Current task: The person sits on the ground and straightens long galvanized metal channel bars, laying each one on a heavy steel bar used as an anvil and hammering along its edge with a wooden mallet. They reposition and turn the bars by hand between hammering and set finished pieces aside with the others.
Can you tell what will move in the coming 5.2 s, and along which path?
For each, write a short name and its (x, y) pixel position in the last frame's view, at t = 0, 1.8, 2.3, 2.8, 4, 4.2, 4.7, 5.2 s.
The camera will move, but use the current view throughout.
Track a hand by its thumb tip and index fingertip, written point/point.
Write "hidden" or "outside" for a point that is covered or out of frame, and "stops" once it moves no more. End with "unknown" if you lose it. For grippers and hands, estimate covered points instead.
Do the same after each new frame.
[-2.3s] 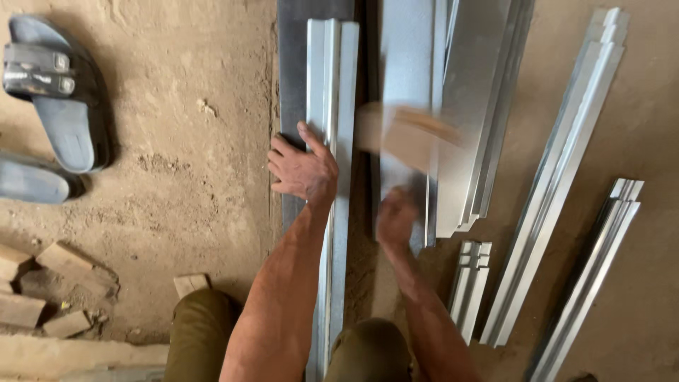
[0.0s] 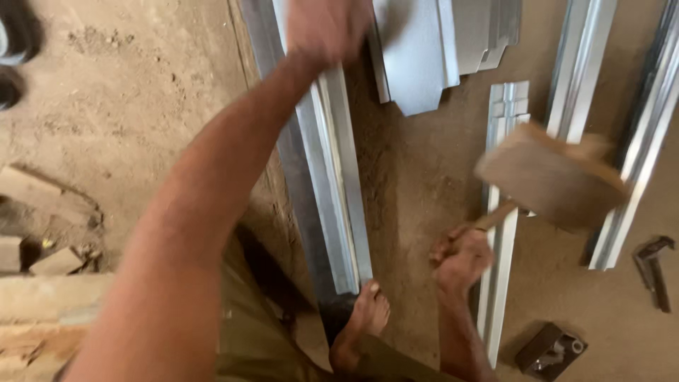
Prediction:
wooden mallet: (539, 183) (394, 253) (567, 341) (424, 292) (428, 299) stops
galvanized metal channel bar: (329, 133) hidden hidden (325, 140) (471, 220) (482, 233) (477, 227) (476, 230)
right hand: (486, 232)/(457, 237) (428, 294)/(423, 290) (455, 331)/(440, 322) (413, 314)/(417, 313) (468, 338)/(494, 326) (478, 339)/(502, 330) (478, 337)/(497, 325) (477, 335)/(502, 322)

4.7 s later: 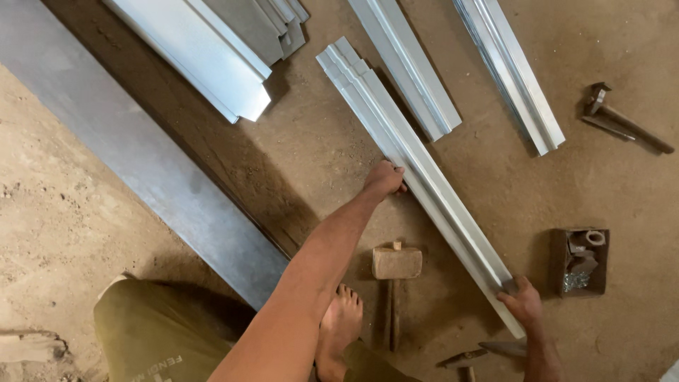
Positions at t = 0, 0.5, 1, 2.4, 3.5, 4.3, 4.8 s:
galvanized metal channel bar: (393, 45) (393, 45) (393, 45) (215, 64) (128, 141) (152, 181) (152, 181)
left hand: (406, 167)/(404, 180) (397, 176)/(418, 150) (307, 90)/(355, 76) (246, 96)/(230, 90) (179, 117)/(111, 96) (190, 140)/(238, 126) (296, 203)/(295, 202)
right hand: (492, 288)/(507, 265) (493, 287)/(511, 260) (464, 127)/(457, 129) (265, 260)/(294, 209) (296, 285)/(310, 253) (446, 136)/(431, 136) (380, 196)/(394, 181)

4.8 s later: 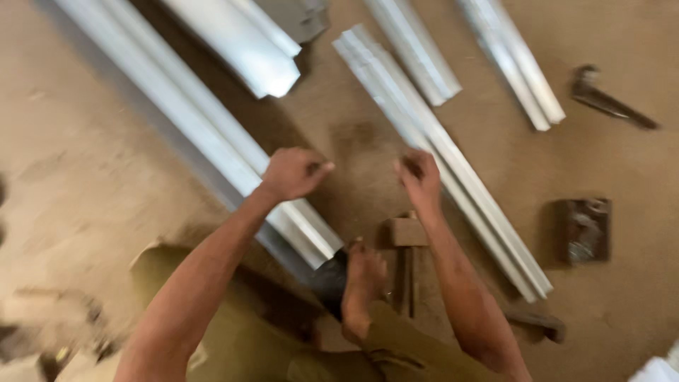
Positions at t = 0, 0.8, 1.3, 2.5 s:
wooden mallet: (410, 241) (386, 228) (496, 312) (331, 120)
galvanized metal channel bar: (196, 122) (224, 148) (237, 161) (201, 113)
left hand: (328, 166)/(324, 168) (331, 189)/(306, 205) (331, 191)/(305, 207) (122, 39)/(94, 58)
right hand: (402, 163)/(414, 151) (404, 275)/(414, 279) (409, 277)/(412, 275) (355, 166)/(353, 181)

